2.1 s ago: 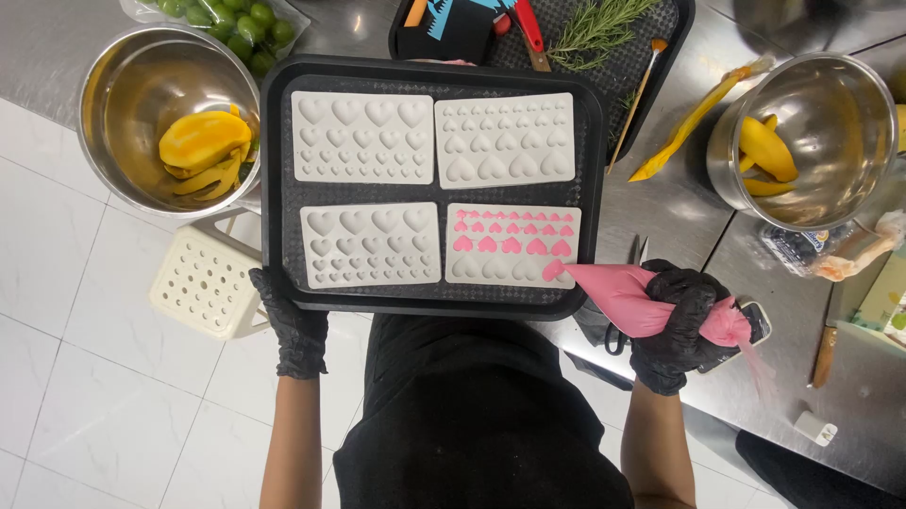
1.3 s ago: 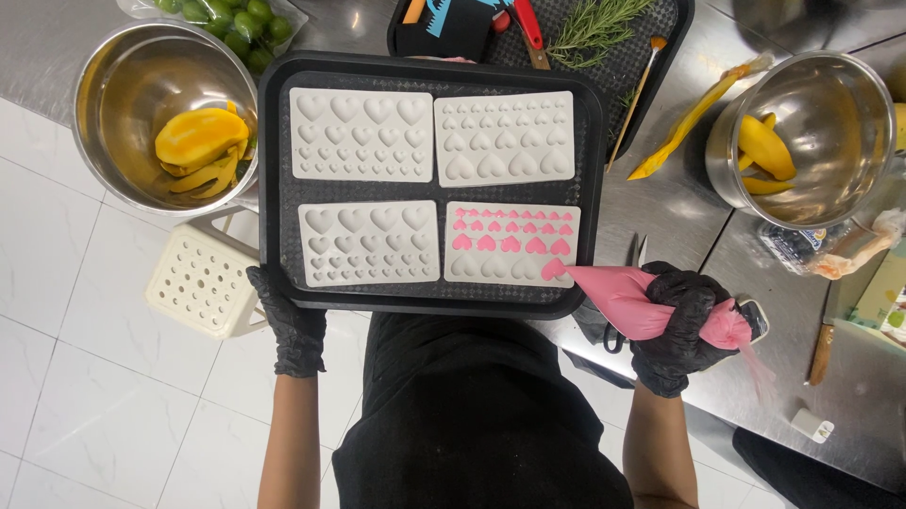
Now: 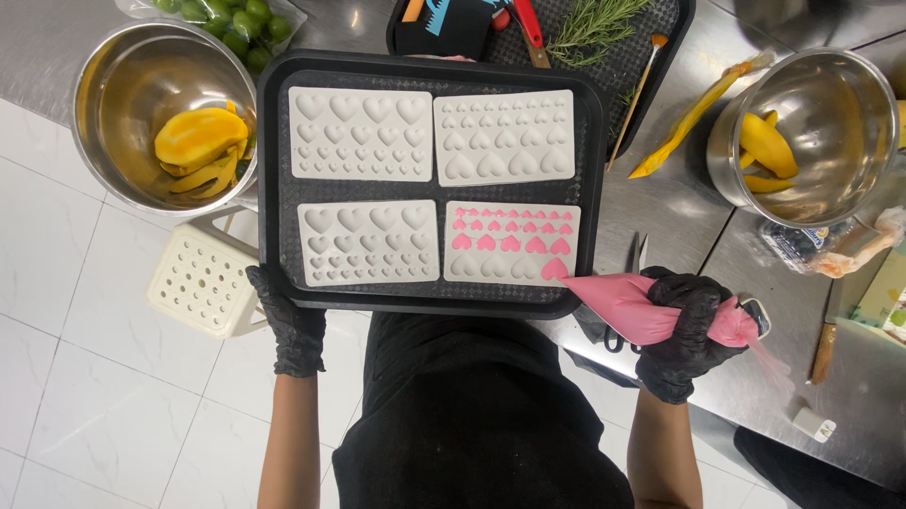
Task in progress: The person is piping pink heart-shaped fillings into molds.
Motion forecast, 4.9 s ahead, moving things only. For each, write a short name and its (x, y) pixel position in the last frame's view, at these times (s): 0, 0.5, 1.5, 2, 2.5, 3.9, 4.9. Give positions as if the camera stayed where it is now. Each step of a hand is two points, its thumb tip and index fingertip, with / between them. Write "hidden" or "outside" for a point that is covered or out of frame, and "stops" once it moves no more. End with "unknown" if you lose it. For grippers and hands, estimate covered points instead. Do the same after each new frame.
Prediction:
pink piping bag: (647, 310) (663, 305) (659, 291) (662, 295) (663, 296) (605, 300) (608, 298)
left hand: (248, 272)/(279, 242) (250, 272)/(279, 243) (269, 280)/(286, 265) (267, 278)/(285, 257) (264, 278)/(285, 257) stops
right hand: (700, 295)/(690, 294) (730, 292)/(721, 291) (745, 269)/(737, 268) (739, 270)/(722, 283) (739, 272)/(735, 281) (663, 278)/(637, 284) (654, 280)/(638, 282)

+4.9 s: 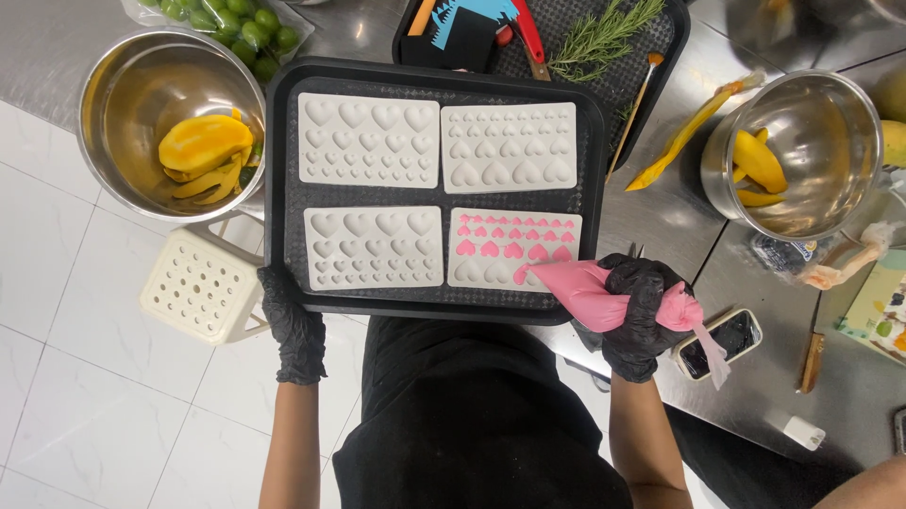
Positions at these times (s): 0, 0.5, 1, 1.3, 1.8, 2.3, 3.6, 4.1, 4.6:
pink piping bag: (604, 297) (604, 301) (603, 307) (608, 308) (606, 311) (607, 310) (605, 295) (596, 298) (590, 308)
right hand: (649, 278)/(633, 280) (650, 284)/(633, 283) (647, 289)/(626, 292) (660, 289)/(634, 294) (653, 292)/(625, 298) (660, 293)/(630, 297) (646, 282)/(631, 278) (639, 286)/(614, 281) (628, 297)/(607, 297)

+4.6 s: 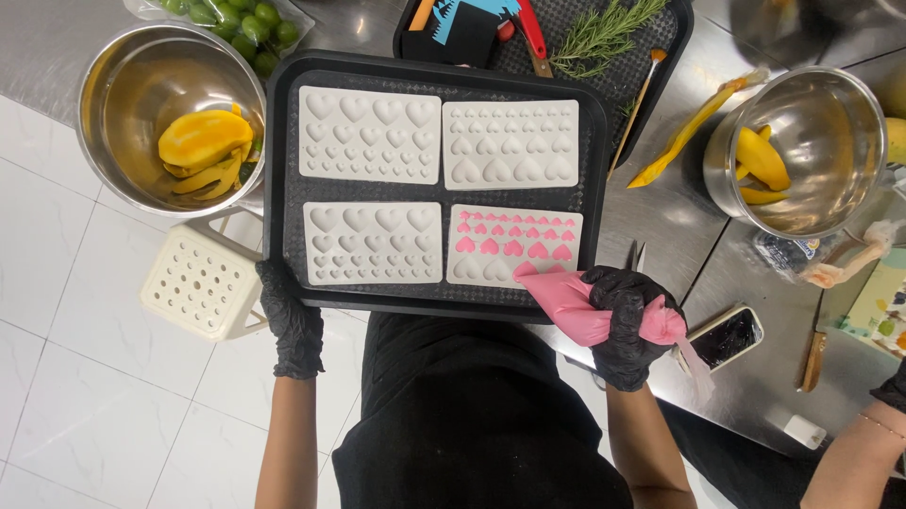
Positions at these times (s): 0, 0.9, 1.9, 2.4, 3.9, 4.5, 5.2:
pink piping bag: (592, 308) (606, 306) (611, 279) (575, 293) (575, 292) (560, 302) (573, 296)
right hand: (631, 298)/(609, 297) (657, 291)/(632, 292) (691, 251)/(673, 263) (620, 268)/(597, 282) (622, 271)/(589, 279) (603, 279)/(571, 279) (612, 276)/(595, 281)

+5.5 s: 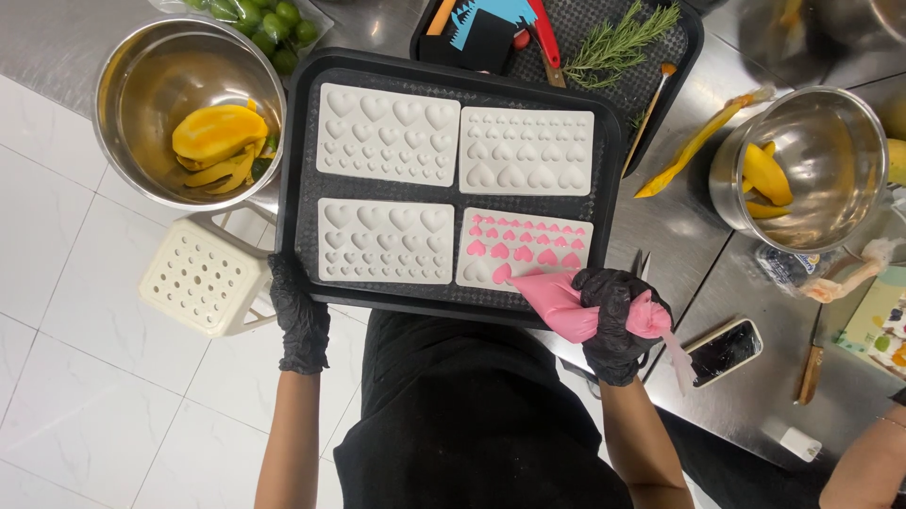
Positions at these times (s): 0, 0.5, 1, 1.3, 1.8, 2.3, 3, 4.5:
right hand: (620, 288)/(598, 291) (611, 283)/(597, 292) (640, 281)/(604, 293) (629, 272)/(600, 280) (622, 272)/(599, 281) (615, 283)/(602, 284) (626, 287)/(600, 290) (612, 289)/(598, 291)

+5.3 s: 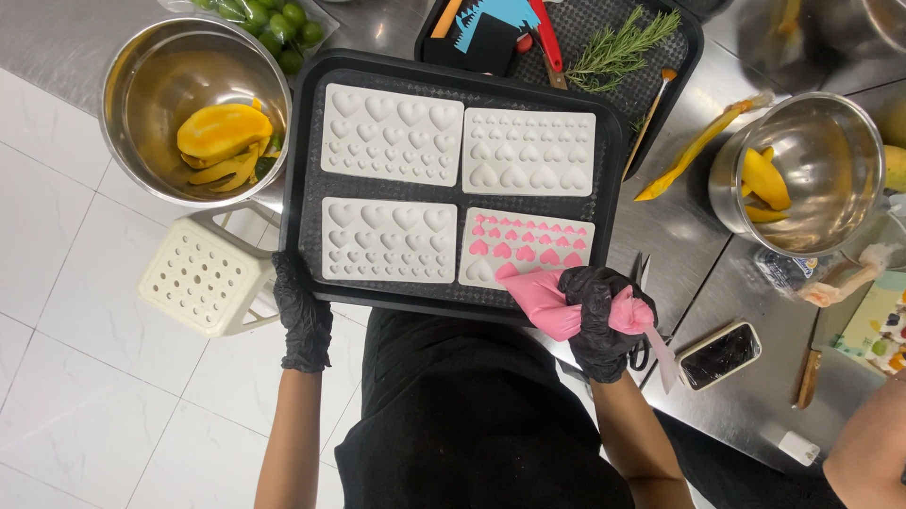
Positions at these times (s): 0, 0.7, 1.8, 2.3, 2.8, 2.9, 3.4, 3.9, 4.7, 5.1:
pink piping bag: (563, 304) (588, 288) (534, 274) (526, 265) (530, 255) (530, 258) (557, 250) (551, 257) stops
left hand: (278, 259)/(302, 244) (281, 259)/(305, 245) (328, 281)/(265, 258) (524, 280)/(516, 225) (522, 280)/(515, 225) (528, 278)/(519, 229) (310, 209)/(251, 185) (310, 218)/(311, 213) stops
right hand: (590, 284)/(579, 288) (648, 262)/(641, 273) (561, 248)/(543, 248) (523, 250)/(506, 244) (522, 276)/(504, 216) (533, 252)/(531, 234) (609, 224)/(584, 242) (597, 240)/(572, 253) (584, 239)/(560, 256) (587, 238)/(561, 258)

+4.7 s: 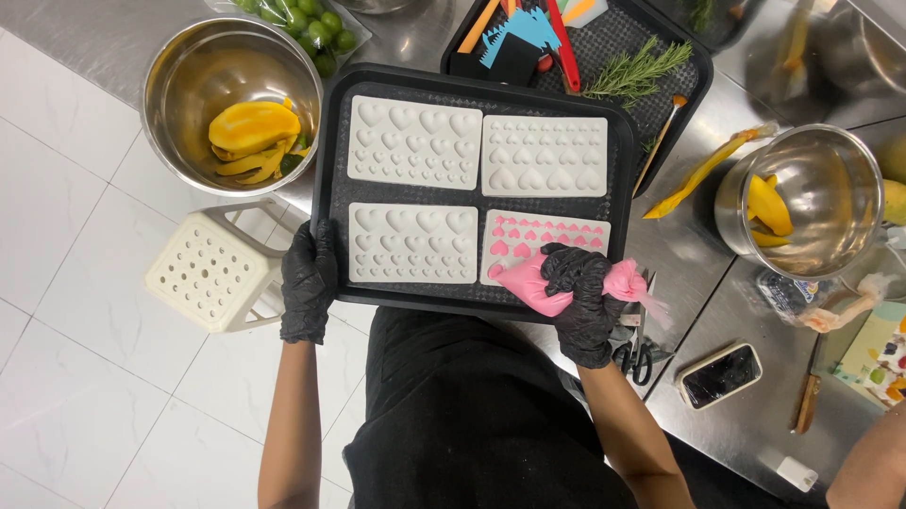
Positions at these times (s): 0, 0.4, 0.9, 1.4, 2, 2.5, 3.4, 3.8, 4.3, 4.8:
pink piping bag: (551, 281) (553, 280) (558, 277) (565, 276) stops
right hand: (591, 262)/(567, 277) (594, 260)/(568, 279) (603, 261)/(580, 275) (608, 264)/(586, 271) (610, 275)/(587, 281) (605, 267)/(581, 275) (601, 284)/(582, 290) (606, 285)/(580, 288) (610, 273)/(578, 285) (613, 275)/(584, 285)

